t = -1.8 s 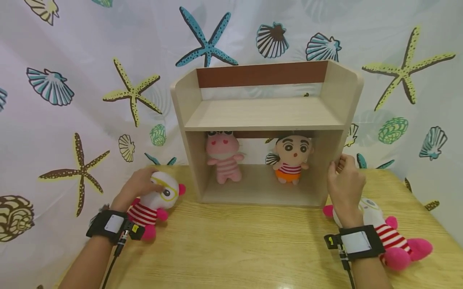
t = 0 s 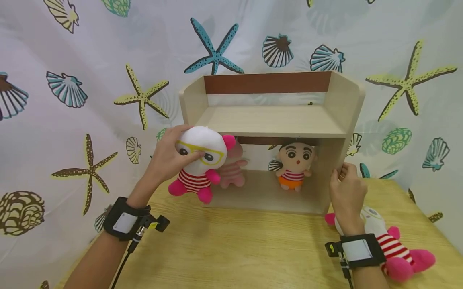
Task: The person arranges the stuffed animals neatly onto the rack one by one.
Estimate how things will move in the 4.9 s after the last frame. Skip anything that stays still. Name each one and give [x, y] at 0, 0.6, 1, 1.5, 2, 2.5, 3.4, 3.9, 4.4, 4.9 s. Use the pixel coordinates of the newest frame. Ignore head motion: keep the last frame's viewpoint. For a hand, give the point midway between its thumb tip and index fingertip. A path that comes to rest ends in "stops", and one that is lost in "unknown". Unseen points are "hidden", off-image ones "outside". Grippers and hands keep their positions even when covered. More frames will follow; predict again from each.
small panda plush with yellow glasses: [199, 163] [202, 134] [206, 115] [209, 99] [211, 91] [220, 86] [224, 84] [223, 84] [225, 83] [227, 83]
left hand: [202, 141] [199, 113] [200, 91] [201, 75] [204, 69] [214, 64] [219, 63] [219, 64] [221, 65] [219, 67]

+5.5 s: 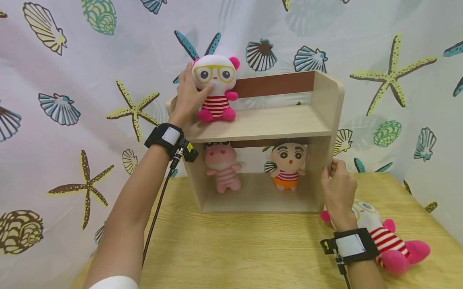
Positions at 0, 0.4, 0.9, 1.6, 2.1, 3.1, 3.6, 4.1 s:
large panda plush with yellow glasses: [377, 230] [377, 230] [377, 230] [377, 230] [377, 230] [377, 230] [364, 230] [355, 227]
left hand: [204, 78] [206, 86] [192, 101] [181, 137] [193, 150] stops

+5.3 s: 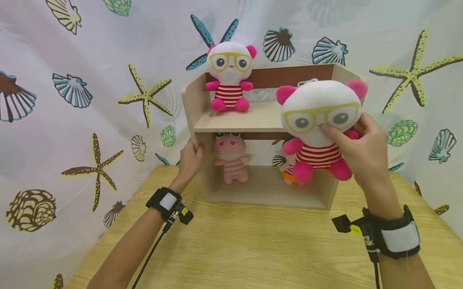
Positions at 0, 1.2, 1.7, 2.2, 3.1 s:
large panda plush with yellow glasses: [321, 132] [319, 79] [313, 74] [312, 70] hidden
right hand: [329, 120] [327, 70] [322, 66] [319, 62] unknown

